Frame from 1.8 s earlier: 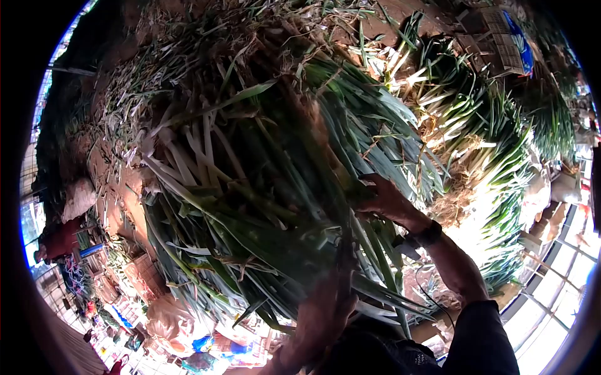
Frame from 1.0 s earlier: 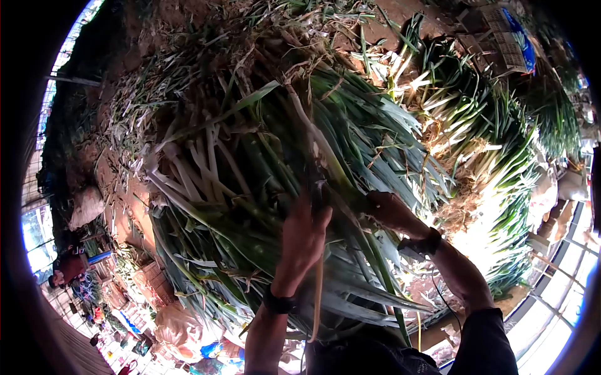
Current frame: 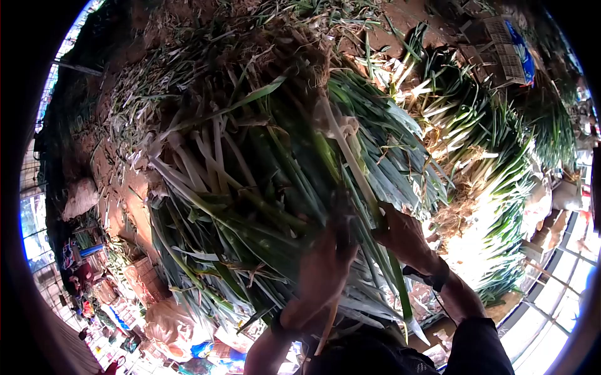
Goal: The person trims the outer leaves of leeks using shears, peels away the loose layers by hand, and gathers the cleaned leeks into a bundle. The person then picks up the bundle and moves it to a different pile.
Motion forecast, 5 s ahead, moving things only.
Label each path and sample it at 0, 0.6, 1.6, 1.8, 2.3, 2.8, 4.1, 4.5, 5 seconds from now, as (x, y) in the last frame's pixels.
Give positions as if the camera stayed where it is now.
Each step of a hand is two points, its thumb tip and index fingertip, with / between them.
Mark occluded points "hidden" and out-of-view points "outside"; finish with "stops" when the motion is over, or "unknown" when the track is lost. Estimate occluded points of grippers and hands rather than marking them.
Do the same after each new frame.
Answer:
metal shears: (342, 217) (314, 182) (332, 229) (344, 231) (358, 247) (351, 226) (206, 241) (284, 204) (330, 216)
slender leek: (365, 190) (369, 183) (276, 177) stops
leek with loose green leaves: hidden hidden (333, 161) (339, 171) (344, 175) (346, 181) (227, 221) (249, 194) (249, 194)
thick long leek: hidden hidden hidden hidden hidden hidden hidden (311, 87) (325, 152)
left hand: (356, 244)/(343, 216) (316, 214)/(316, 195) (345, 267)/(333, 235) (357, 267)/(345, 238) (370, 290)/(355, 263) (367, 264)/(350, 236) (248, 284)/(221, 247) (306, 245)/(275, 212) (347, 260)/(333, 228)
right hand: (375, 231)/(380, 203) (371, 235)/(381, 199) (340, 191)/(343, 174) (352, 207)/(354, 192) (364, 210)/(366, 198) (366, 213)/(367, 200) (262, 235)/(260, 204) (317, 108)/(321, 91) (350, 198)/(353, 165)

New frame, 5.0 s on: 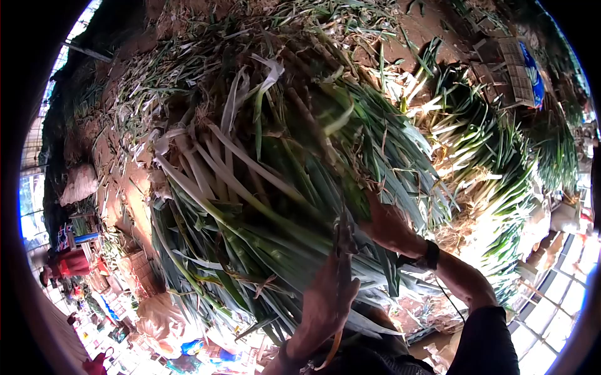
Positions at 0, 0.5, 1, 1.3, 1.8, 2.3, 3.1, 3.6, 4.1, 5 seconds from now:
metal shears: (344, 239) (374, 270) (344, 198) (327, 170) (338, 249) (149, 264) hidden hidden hidden hidden
thick long leek: (340, 171) (363, 197) (367, 229) (374, 228) (381, 223) (298, 222) (283, 185) (290, 184) (241, 225) hidden
bundle of peeled leeks: (244, 214) (244, 214) (244, 214) (244, 214) (244, 214) (244, 214) (244, 214) (244, 214) (230, 227) (235, 216)
left hand: (357, 283)/(346, 251) (370, 314)/(362, 284) (352, 223)/(341, 211) (332, 175)/(328, 181) (336, 295)/(328, 267) (187, 287)/(160, 270) (178, 176)/(172, 180) (182, 218)/(179, 209) (213, 231)/(207, 225) (209, 227)/(201, 210)
right hand: (362, 219)/(366, 185) (373, 255)/(373, 226) (381, 287)/(387, 251) (391, 283)/(388, 254) (407, 292)/(389, 261) (327, 265)/(326, 238) (296, 206)/(294, 183) (299, 202)/(300, 186) (249, 239)/(250, 222) (216, 119)/(217, 117)

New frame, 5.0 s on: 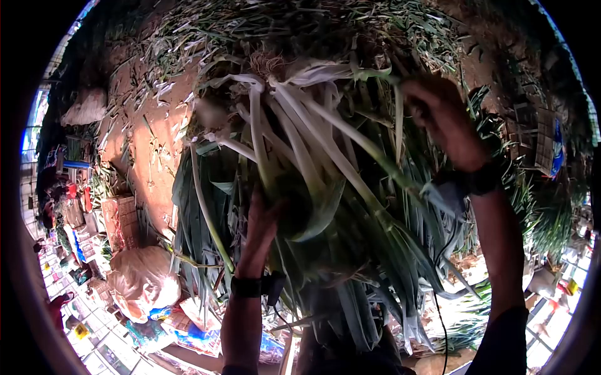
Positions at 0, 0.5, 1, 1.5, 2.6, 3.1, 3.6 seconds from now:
bundle of peeled leeks: (319, 192) (321, 186) (316, 181) (320, 188) (318, 187) (324, 183) (343, 163)
leek with trailing white skin: (362, 75) (362, 75) (367, 52) (387, 47) (342, 150) (357, 147) hidden
left hand: (285, 196)/(273, 172) (287, 194)/(270, 176) (292, 191)/(263, 179) (292, 197)/(267, 182) (294, 195)/(286, 178) (297, 186)/(284, 174) (352, 188)/(320, 165)
right hand: (417, 90)/(407, 87) (382, 119)/(381, 111) (376, 58)/(373, 46) (403, 79)/(405, 65) (342, 185)/(350, 172) (351, 178)/(345, 166) (391, 169)/(377, 161)

